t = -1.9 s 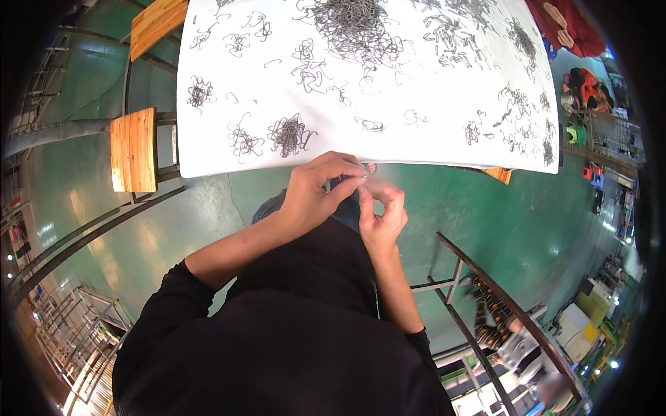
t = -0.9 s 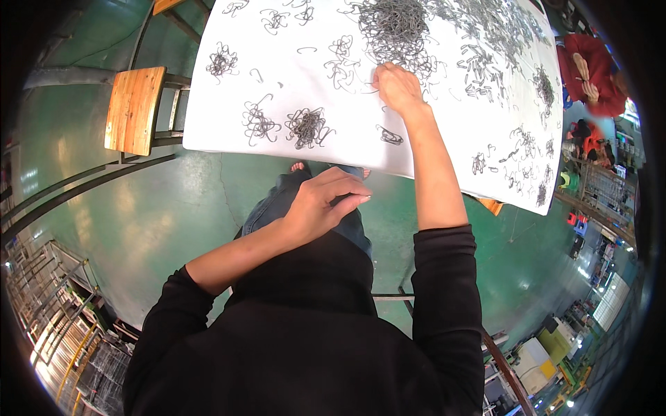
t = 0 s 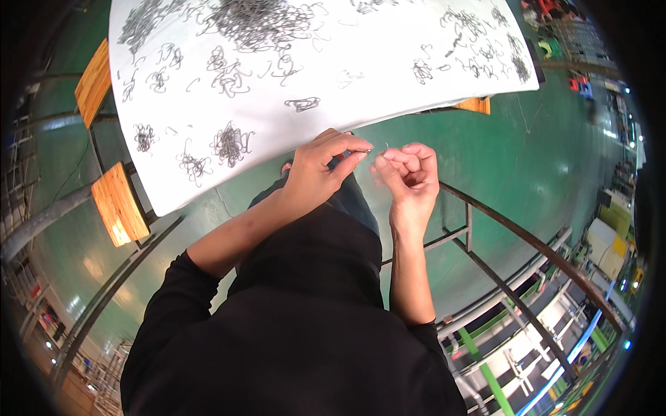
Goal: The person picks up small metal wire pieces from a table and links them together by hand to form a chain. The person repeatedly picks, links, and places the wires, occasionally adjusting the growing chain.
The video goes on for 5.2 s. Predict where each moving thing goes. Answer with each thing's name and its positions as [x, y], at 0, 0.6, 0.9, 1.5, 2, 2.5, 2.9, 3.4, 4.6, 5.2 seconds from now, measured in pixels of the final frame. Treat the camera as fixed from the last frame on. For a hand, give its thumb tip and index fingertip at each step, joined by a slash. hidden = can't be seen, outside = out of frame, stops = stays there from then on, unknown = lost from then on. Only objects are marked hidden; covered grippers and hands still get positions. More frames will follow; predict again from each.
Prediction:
metal wire chain: [368, 152] [405, 132] [402, 133] [379, 153] [357, 147] [347, 150] [325, 158] [313, 167] [302, 174] [301, 173]
small wire link: hidden hidden hidden hidden [369, 18] [350, 134] hidden hidden hidden hidden
left hand: [360, 155]/[367, 145] [360, 10]/[358, 7] [363, 10]/[363, 6] [365, 9]/[358, 6] [369, 26]/[364, 22] [345, 141]/[345, 133] [318, 165]/[316, 156] [309, 172]/[303, 165] [299, 179]/[295, 171] [298, 178]/[293, 171]
right hand: [380, 158]/[406, 147] [415, 158]/[443, 163] [409, 154]/[435, 158] [379, 163]/[400, 164] [361, 159]/[380, 162] [344, 159]/[367, 155] [339, 102]/[341, 101] [308, 63]/[305, 62] [275, 69]/[260, 67] [265, 69]/[265, 64]

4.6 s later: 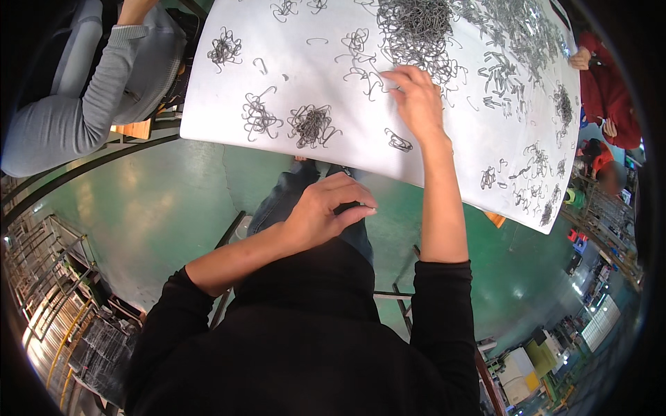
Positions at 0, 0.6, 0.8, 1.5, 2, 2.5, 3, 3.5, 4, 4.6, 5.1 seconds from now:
metal wire chain: [375, 210] [372, 207] [381, 206] [412, 218] [442, 225] [448, 221] [428, 232] [394, 222] [371, 209] [362, 206] [366, 211]
curved wire hook: hidden hidden [395, 91] [429, 223] hidden hidden hidden hidden hidden hidden hidden
small wire link: hidden hidden hidden hidden hidden hidden [458, 182] [404, 210] hidden hidden hidden
left hand: [368, 212]/[371, 204] [366, 209]/[367, 201] [373, 206]/[374, 199] [404, 218]/[416, 211] [439, 192]/[452, 185] [482, 100]/[482, 96] [450, 187]/[454, 179] [391, 218]/[395, 210] [361, 213]/[368, 207] [355, 210]/[358, 201] [359, 216]/[362, 207]
right hand: [395, 90]/[385, 78] [383, 81]/[386, 76] [398, 98]/[405, 94] [425, 231]/[441, 229] [442, 243]/[453, 261] [441, 243]/[453, 258] [428, 236]/[437, 252] [388, 222]/[401, 236] [397, 110]/[401, 110] [420, 97]/[424, 91] [360, 59]/[363, 57]

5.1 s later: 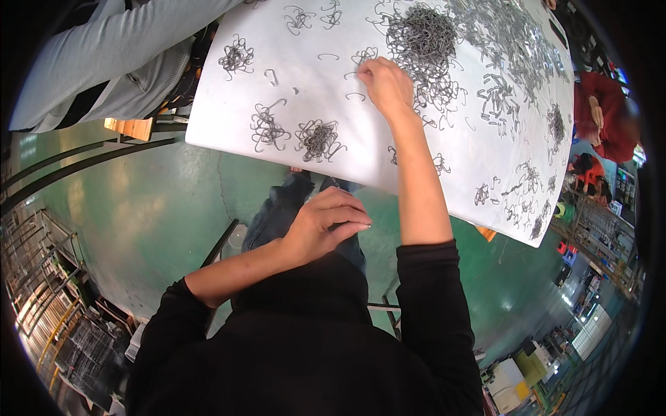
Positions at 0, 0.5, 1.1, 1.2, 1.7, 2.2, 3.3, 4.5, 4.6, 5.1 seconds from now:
metal wire chain: [369, 225] [368, 225] [369, 232] [370, 230] [371, 225] [369, 223] [367, 224] [368, 224] [371, 220] [387, 214]
left hand: [362, 229]/[366, 221] [360, 228]/[365, 221] [362, 233]/[367, 225] [364, 230]/[369, 223] [364, 227]/[369, 220] [360, 225]/[364, 219] [360, 227]/[363, 218] [365, 226]/[369, 221] [366, 227]/[371, 222] [377, 226]/[382, 223]
right hand: [366, 77]/[369, 74] [366, 93]/[368, 92] [431, 138]/[433, 135] [419, 114]/[418, 110] [389, 106]/[395, 106] [415, 130]/[417, 123] [405, 92]/[405, 88] [472, 178]/[475, 175] [479, 191]/[482, 189] [493, 184]/[494, 173]

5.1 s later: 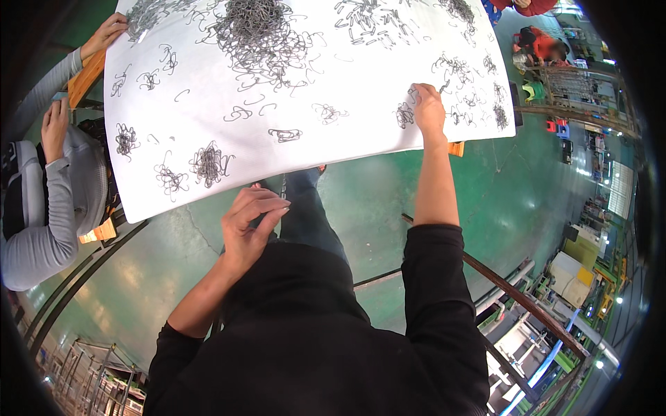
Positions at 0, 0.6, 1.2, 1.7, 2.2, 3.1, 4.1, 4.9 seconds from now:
metal wire chain: [284, 193] [289, 188] [295, 210] [280, 211] [294, 206] [369, 184] [346, 197] [297, 195]
curved wire hook: hidden hidden hidden [268, 103] [307, 154] hidden hidden hidden
left hand: [283, 210]/[283, 204] [287, 207]/[288, 199] [290, 215]/[289, 206] [277, 215]/[275, 208] [287, 209]/[288, 202] [352, 88]/[355, 78] [349, 171]/[349, 168] [289, 200]/[290, 192]
right hand: [419, 99]/[414, 88] [388, 116]/[399, 105] [261, 107]/[263, 104] [265, 100]/[268, 98] [303, 162]/[320, 139] [384, 207]/[403, 213] [348, 201]/[364, 202] [282, 111]/[286, 110]

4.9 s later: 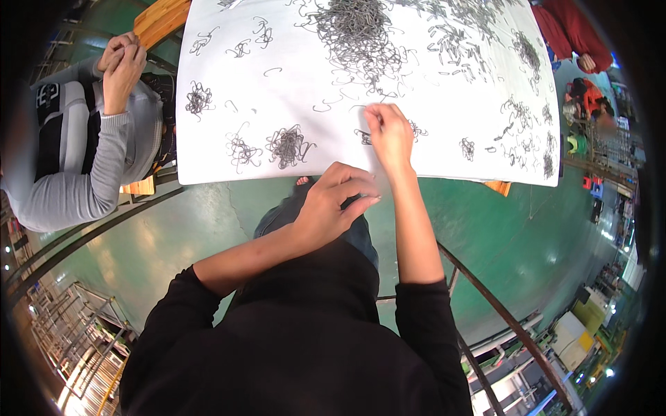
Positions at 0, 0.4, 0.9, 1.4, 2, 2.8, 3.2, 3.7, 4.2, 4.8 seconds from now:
metal wire chain: [379, 197] [369, 193] [396, 205] [435, 207] [429, 214] [398, 202] [381, 190] [379, 192] [379, 202] [393, 203]
curved wire hook: hidden [361, 96] [416, 208] hidden hidden hidden hidden hidden hidden hidden
left hand: [370, 200]/[374, 193] [362, 198]/[366, 190] [389, 209]/[394, 201] [429, 131]/[434, 125] [443, 89]/[442, 87] [395, 195]/[397, 190] [379, 184]/[382, 181] [370, 195]/[375, 186] [372, 207]/[376, 197] [385, 206]/[388, 198]
right hand: [370, 115]/[373, 115] [360, 100]/[362, 100] [411, 215]/[433, 206] [440, 232]/[458, 242] [431, 229]/[447, 235] [391, 207]/[408, 212] [378, 198]/[392, 203] [394, 171]/[402, 170] [391, 82]/[392, 80] [418, 134]/[430, 123]

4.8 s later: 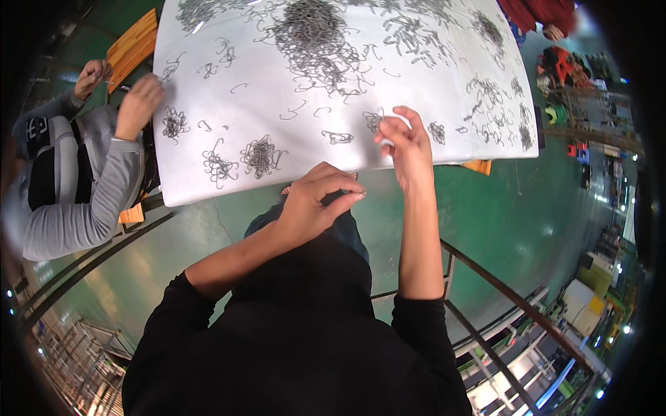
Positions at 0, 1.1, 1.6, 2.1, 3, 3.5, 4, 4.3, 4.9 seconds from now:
metal wire chain: [364, 194] [438, 193] [452, 194] [452, 186] [435, 196] [412, 198] [390, 200] [388, 205] [382, 190]
curved wire hook: [381, 123] [454, 194] [461, 193] hidden hidden hidden hidden hidden hidden
left hand: [357, 198]/[358, 190] [429, 192]/[436, 187] [441, 192]/[448, 187] [433, 131]/[439, 122] [440, 145]/[444, 139] [414, 190]/[417, 186] [381, 204]/[387, 194] [378, 209]/[384, 199] [375, 195]/[379, 184]
right hand: [381, 125]/[392, 113] [449, 200]/[466, 208] [460, 199]/[472, 207] [460, 207]/[475, 224] [434, 205]/[441, 215] [403, 204]/[418, 216] [395, 166]/[401, 164] [335, 93]/[338, 80] [378, 72]/[373, 68]

